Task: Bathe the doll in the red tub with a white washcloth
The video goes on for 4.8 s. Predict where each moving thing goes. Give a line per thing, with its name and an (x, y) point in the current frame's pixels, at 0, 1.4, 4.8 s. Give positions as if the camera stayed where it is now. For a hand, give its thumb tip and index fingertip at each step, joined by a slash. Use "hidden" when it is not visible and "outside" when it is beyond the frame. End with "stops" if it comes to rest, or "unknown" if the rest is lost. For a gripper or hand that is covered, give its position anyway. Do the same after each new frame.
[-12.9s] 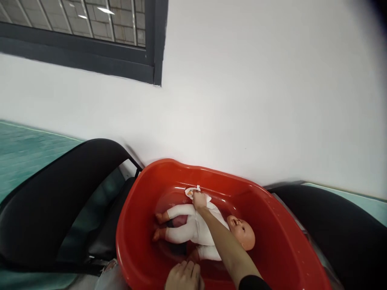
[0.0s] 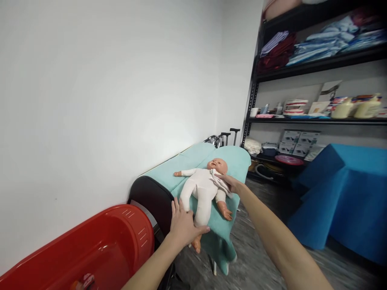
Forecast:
baby doll with white body: (206, 184) (59, 266) outside
white washcloth: (220, 180) (93, 242) hidden
left hand: (209, 228)/(195, 216) outside unknown
right hand: (213, 174)/(214, 176) (74, 248)/(76, 249) outside

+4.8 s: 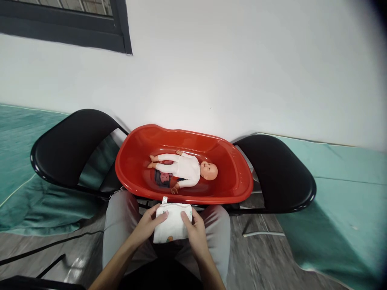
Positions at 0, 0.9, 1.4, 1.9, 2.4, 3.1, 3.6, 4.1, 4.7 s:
white washcloth: (172, 222) (160, 253) (158, 252) (158, 252) (156, 251) (157, 251) (159, 255) (158, 255) (160, 239)
right hand: (182, 211)/(180, 208) (176, 218)/(173, 205) (177, 217)/(178, 212) (176, 215)/(174, 211) (171, 221)/(168, 225) (170, 219)/(175, 226) (165, 232)/(177, 232) (168, 229)/(168, 227) (164, 235)/(163, 219)

